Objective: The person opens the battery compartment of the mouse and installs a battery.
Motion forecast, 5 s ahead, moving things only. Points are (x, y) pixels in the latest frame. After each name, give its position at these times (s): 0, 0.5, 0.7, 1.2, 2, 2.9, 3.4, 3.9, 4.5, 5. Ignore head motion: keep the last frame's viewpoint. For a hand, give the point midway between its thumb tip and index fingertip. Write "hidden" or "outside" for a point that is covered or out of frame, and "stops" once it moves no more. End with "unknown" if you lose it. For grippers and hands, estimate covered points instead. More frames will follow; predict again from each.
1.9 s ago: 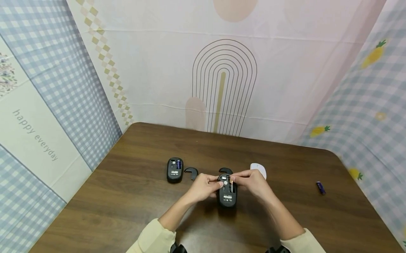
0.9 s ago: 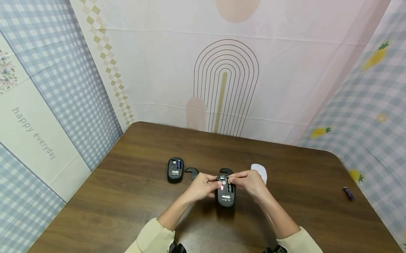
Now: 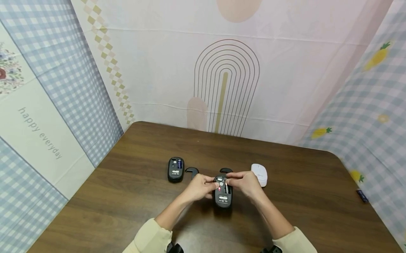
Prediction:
black wireless mouse: (223, 192) (220, 190) (219, 178) (213, 172) stops
gold and black battery: (227, 187) (223, 184) (223, 173) (218, 167) stops
left hand: (221, 182) (216, 181) (209, 177) (206, 183) (205, 183) (208, 183) (212, 183) (213, 182) (244, 176) (258, 176)
right hand: (228, 179) (224, 176) (224, 166) (219, 160) (217, 163) (224, 158) (259, 164) (259, 178) stops

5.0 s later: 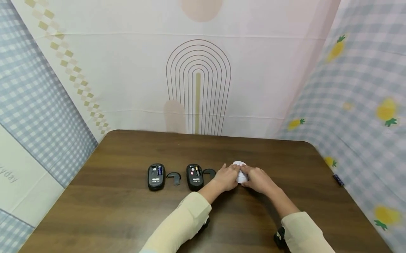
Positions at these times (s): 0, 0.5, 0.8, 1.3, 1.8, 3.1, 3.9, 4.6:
white wireless mouse: (240, 172) (240, 171) (240, 167) (231, 185) (220, 195) (215, 206) stops
white battery cover: hidden hidden hidden (226, 170) (215, 176) (238, 163) (246, 172) (246, 173)
left hand: (240, 173) (239, 172) (236, 167) (229, 180) (219, 187) (214, 198) stops
right hand: (242, 175) (242, 173) (242, 167) (234, 173) (223, 185) (244, 170) (250, 171) (250, 172)

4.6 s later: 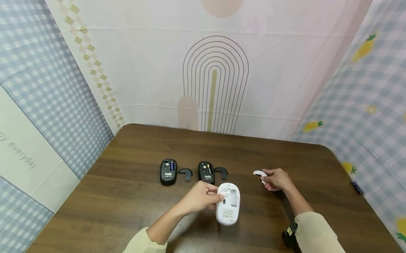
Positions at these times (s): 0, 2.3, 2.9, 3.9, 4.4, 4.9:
blue AA battery: (357, 188) hidden (259, 169) (234, 193) (233, 197) (234, 197)

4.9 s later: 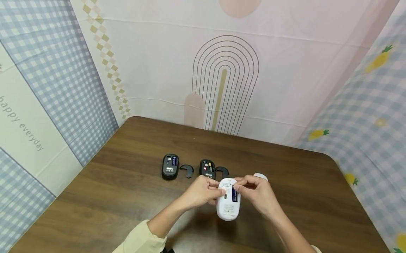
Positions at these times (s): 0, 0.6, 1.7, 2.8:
white wireless mouse: (228, 200) (229, 198) (230, 200) (244, 174)
blue AA battery: (235, 194) (235, 193) (236, 195) (249, 170)
left hand: (228, 191) (228, 191) (229, 193) (218, 187)
right hand: (235, 187) (235, 187) (237, 185) (250, 164)

